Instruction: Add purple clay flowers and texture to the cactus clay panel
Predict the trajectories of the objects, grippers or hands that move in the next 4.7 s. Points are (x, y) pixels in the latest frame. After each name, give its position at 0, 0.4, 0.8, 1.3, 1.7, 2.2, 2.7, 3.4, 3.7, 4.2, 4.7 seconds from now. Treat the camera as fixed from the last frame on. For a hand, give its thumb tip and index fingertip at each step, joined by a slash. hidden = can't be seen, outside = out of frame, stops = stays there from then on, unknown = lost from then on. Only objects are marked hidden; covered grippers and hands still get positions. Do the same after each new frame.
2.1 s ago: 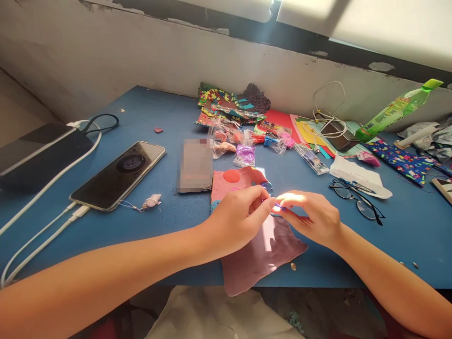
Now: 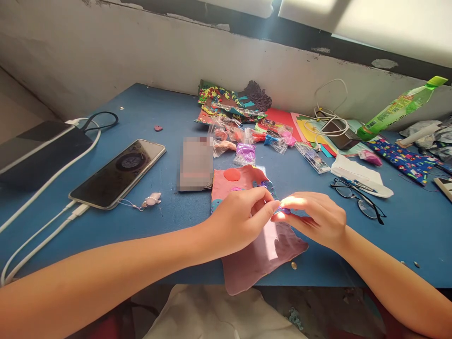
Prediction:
purple clay lump: (267, 198) (268, 197) hidden hidden hidden hidden hidden (269, 196) (276, 200) hidden hidden
small purple clay petal: (282, 210) (284, 207) (294, 202) hidden hidden hidden hidden hidden hidden hidden hidden
left hand: (277, 203)/(273, 218) (280, 204)/(276, 215) (269, 193)/(276, 196) (285, 213)/(301, 232) (285, 202)/(279, 206) (290, 198)/(269, 227) (282, 208)/(286, 208) (272, 193)/(279, 182) (283, 206)/(292, 214) (276, 198)/(278, 215) (241, 148)/(232, 172)
right hand: (277, 209)/(282, 213) (280, 208)/(277, 208) (291, 202)/(277, 195) (283, 215)/(269, 190) (279, 217)/(273, 188) (304, 190)/(286, 183) (296, 193)/(283, 190) (279, 202)/(278, 200) (283, 205)/(281, 207) (290, 206)/(287, 212) (285, 194)/(294, 204)

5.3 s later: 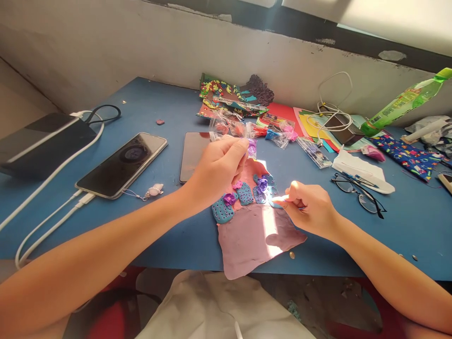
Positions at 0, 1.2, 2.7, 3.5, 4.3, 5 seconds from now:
left hand: (246, 142)/(238, 168) (241, 131)/(226, 159) (245, 153)/(237, 173) (266, 174)/(259, 192) (241, 154)/(234, 168) (244, 156)/(235, 172)
right hand: (279, 198)/(299, 210) (245, 222)/(236, 195) (258, 183)/(245, 188) (266, 178)/(261, 179) (262, 182)/(270, 188) (252, 196)/(267, 196)

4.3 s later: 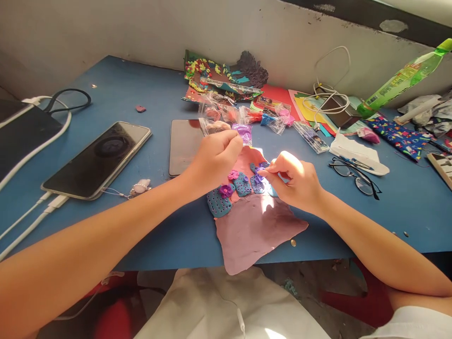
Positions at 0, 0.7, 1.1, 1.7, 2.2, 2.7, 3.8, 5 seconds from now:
left hand: (236, 140)/(229, 157) (240, 143)/(230, 161) (243, 151)/(236, 169) (243, 154)/(238, 172) (244, 153)/(241, 173) (244, 153)/(242, 173) (244, 154)/(234, 173) (262, 159)/(256, 176)
right hand: (260, 171)/(269, 176) (251, 186)/(267, 186) (250, 179)/(255, 176) (250, 183)/(264, 185) (254, 180)/(267, 187) (251, 190)/(276, 199) (244, 196)/(247, 177) (262, 166)/(260, 162)

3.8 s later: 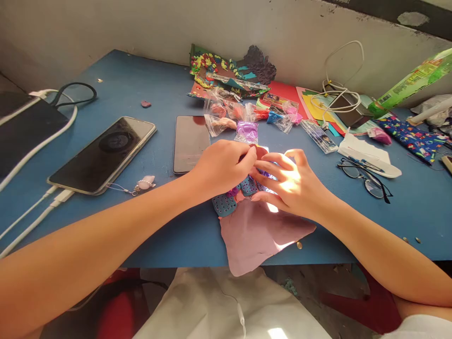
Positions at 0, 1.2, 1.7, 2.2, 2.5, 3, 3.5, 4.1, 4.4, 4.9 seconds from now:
left hand: (251, 152)/(240, 172) (271, 158)/(263, 175) (252, 140)/(251, 158) unknown
right hand: (250, 196)/(253, 177) (270, 165)/(268, 161) (296, 161)/(286, 172) (268, 168)/(273, 172) (265, 175)/(278, 182) (265, 178)/(257, 177) (274, 175)/(255, 174) (272, 178)/(266, 177) (288, 175)/(282, 182) (269, 169)/(279, 176)

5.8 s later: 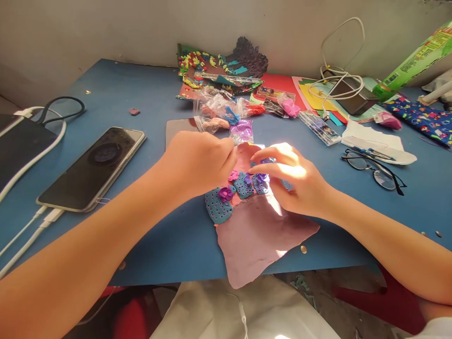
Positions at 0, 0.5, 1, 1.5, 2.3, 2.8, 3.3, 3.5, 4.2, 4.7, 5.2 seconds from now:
left hand: (227, 152)/(216, 169) (228, 166)/(226, 173) (227, 185)/(232, 193) (227, 185)/(229, 193) (227, 185)/(226, 194) (236, 167)/(235, 168) (255, 160)/(246, 175) (251, 168)/(244, 184) (263, 167)/(257, 185) (234, 116)/(225, 151) (242, 148)/(232, 167)
right hand: (271, 174)/(251, 176) (271, 176)/(249, 177) (273, 171)/(260, 177) (270, 173)/(257, 179) (268, 172)/(258, 176) (268, 174)/(251, 177) (262, 172)/(252, 168) (259, 177)/(259, 170) (271, 174)/(267, 171) (285, 162)/(279, 169) (265, 180)/(288, 192)

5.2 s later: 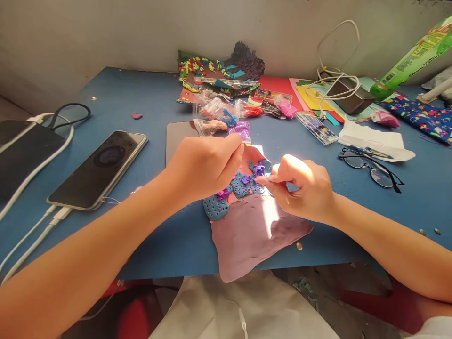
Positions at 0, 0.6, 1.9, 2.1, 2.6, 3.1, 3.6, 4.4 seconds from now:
purple clay lump: hidden hidden (233, 141) (236, 145) (239, 156) stops
small purple clay petal: (259, 172) (256, 174) (250, 168) (250, 169) (246, 176) (244, 179) stops
left hand: (236, 148)/(227, 166) (237, 143)/(231, 161) (246, 159)/(230, 157) (246, 161)/(232, 159) (239, 167)/(242, 169) (240, 169)/(245, 172) (236, 170)/(244, 172) (235, 171)/(245, 170)
right hand: (258, 178)/(280, 189) (252, 182)/(261, 179) (253, 169)/(252, 170) (252, 168)/(253, 171) (255, 173)/(252, 177) (262, 178)/(248, 181) stops

